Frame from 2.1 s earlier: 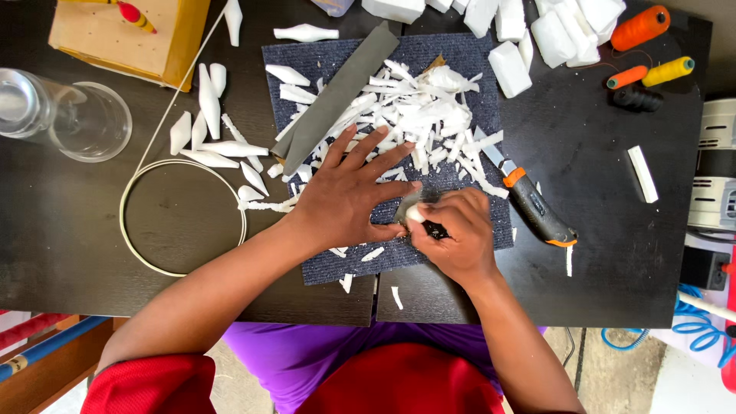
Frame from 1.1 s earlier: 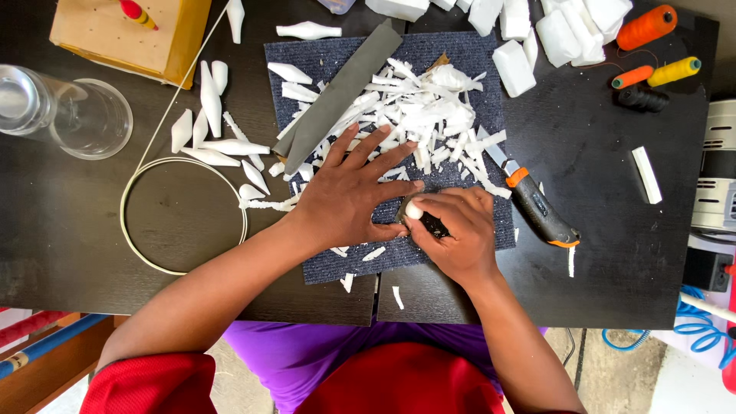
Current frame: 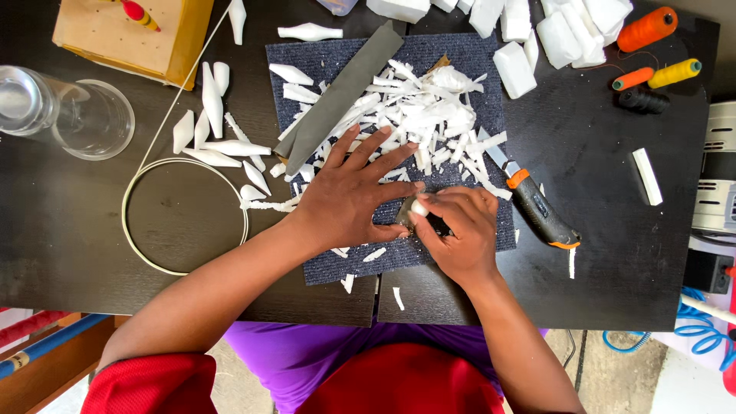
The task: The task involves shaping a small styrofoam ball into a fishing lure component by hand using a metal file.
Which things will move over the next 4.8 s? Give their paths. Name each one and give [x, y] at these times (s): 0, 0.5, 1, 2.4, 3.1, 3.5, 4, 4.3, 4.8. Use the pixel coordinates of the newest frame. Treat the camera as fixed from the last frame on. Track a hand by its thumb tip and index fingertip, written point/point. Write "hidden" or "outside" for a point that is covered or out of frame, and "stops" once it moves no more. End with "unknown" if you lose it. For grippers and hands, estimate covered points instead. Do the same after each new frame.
small white styrofoam ball: [419, 208] [414, 210] [416, 215] [419, 208] [414, 207] [415, 210] [415, 205] [421, 203] [456, 209]
right hand: [413, 213]/[419, 200] [407, 217]/[411, 204] [407, 222]/[418, 207] [414, 215]/[416, 200] [410, 217]/[411, 212] [407, 219]/[422, 199] [412, 215]/[417, 198] [414, 211]/[423, 193] [437, 217]/[460, 200]

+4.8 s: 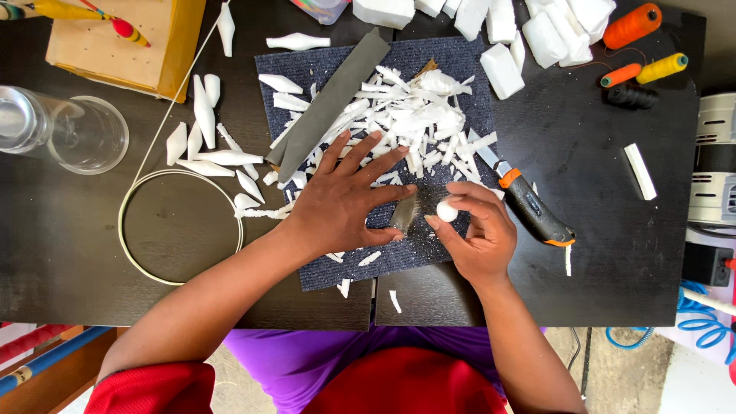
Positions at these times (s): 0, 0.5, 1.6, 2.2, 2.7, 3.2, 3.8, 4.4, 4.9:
small white styrofoam ball: [447, 210] [452, 218] [423, 212] [407, 212] [404, 216] [408, 214] [412, 205] [413, 204] [405, 215]
right hand: [429, 219]/[452, 202] [428, 226]/[455, 204] [418, 225]/[432, 197] [405, 221]/[409, 206] [404, 222]/[401, 207] [411, 225]/[409, 209] [414, 218]/[419, 214] [412, 215]/[419, 210] [405, 218]/[406, 211]

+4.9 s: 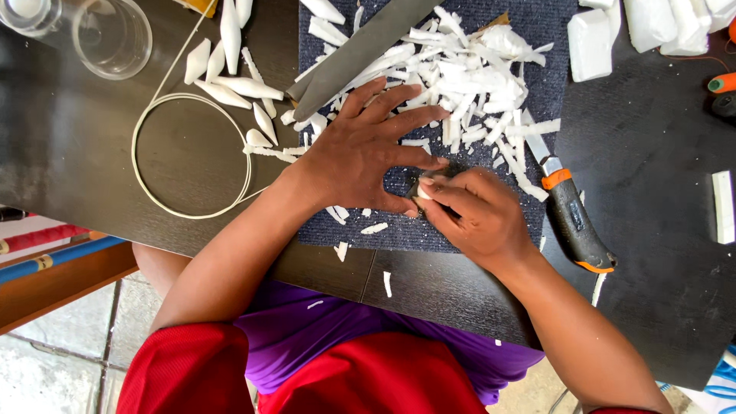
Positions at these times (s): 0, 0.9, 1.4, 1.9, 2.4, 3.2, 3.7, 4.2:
small white styrofoam ball: [424, 191] [428, 187] [432, 192] [422, 193] [452, 180] [447, 180] [431, 198] [426, 191]
right hand: [423, 195]/[426, 186] [427, 186]/[428, 176] [429, 188]/[430, 186] [423, 196]/[421, 193] [462, 184]/[458, 175] [450, 195]/[452, 178] [426, 201]/[442, 198] [426, 195]/[434, 190]

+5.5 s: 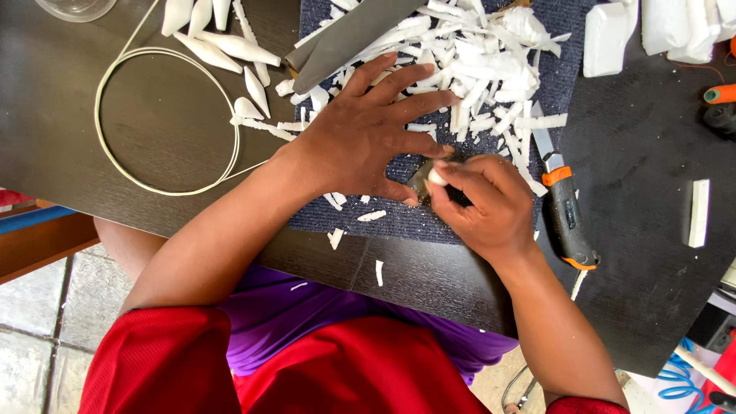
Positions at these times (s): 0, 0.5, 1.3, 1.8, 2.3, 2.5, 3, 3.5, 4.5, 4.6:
small white styrofoam ball: [437, 176] [432, 175] [438, 177] [427, 183] [436, 171] [440, 174] [438, 171] [439, 176] [488, 163] [485, 168]
left hand: [405, 200]/[446, 157] [408, 199]/[445, 155] [405, 199]/[444, 157] [406, 198]/[445, 153] [408, 200]/[445, 155] [408, 203]/[447, 153] [405, 200]/[447, 156] [408, 203]/[445, 154] [418, 205]/[448, 155] [422, 206]/[449, 155]
right hand: [437, 172]/[440, 168] [424, 181]/[435, 165] [435, 179]/[442, 169] [425, 185]/[428, 177] [435, 173]/[436, 168] [438, 177]/[442, 170] [433, 178]/[443, 169] [437, 176]/[446, 171] [472, 181]/[484, 142] [467, 185]/[481, 148]

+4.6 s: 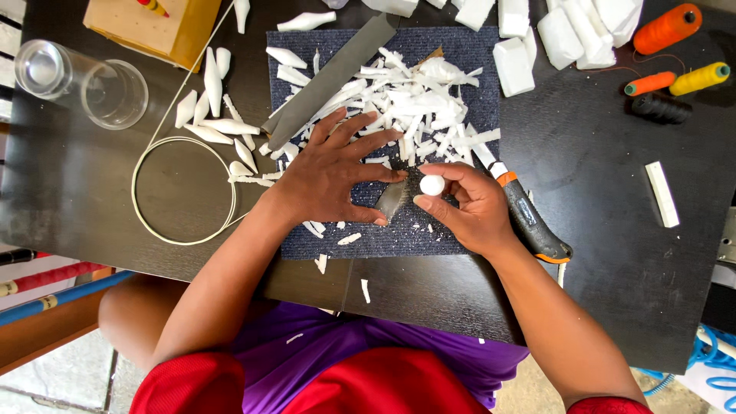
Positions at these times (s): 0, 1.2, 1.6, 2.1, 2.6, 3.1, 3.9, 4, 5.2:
small white styrofoam ball: [432, 184] [413, 171] [414, 178] [412, 180] [408, 184] [411, 182] [411, 184] [413, 186] [398, 188]
left hand: [386, 224]/[402, 179] [384, 206]/[397, 178] [381, 185]/[386, 172] [368, 173]/[347, 185] [377, 159]/[357, 165] [392, 171]/[372, 159] unknown
right hand: [420, 200]/[426, 169] [416, 179]/[408, 156] [415, 186]/[420, 166] [413, 187]/[417, 167] [411, 192]/[413, 163] [414, 191]/[415, 161] [410, 199]/[412, 170] [412, 200]/[414, 173] [397, 195]/[399, 185]

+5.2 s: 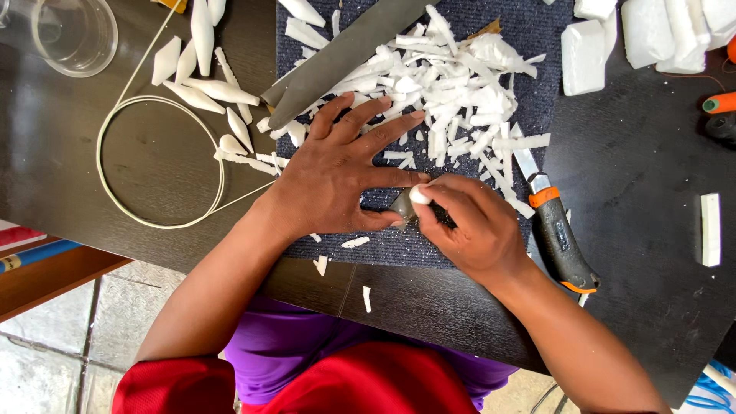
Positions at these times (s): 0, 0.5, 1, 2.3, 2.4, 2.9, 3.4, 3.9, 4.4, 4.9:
small white styrofoam ball: [420, 194] [417, 204] [414, 198] [417, 198] [405, 202] [416, 196] [418, 207] [419, 206] [422, 195] [402, 210]
left hand: [409, 217]/[422, 179] [409, 222]/[425, 180] [399, 222]/[421, 182] stops
right hand: [417, 201]/[422, 191] [413, 206]/[419, 197] [409, 206]/[412, 195] [411, 205]/[415, 203] [408, 206]/[410, 203] [412, 202]/[416, 198] [415, 205]/[418, 201] [413, 210]/[424, 198] [417, 202]/[426, 197] [399, 215]/[407, 206]

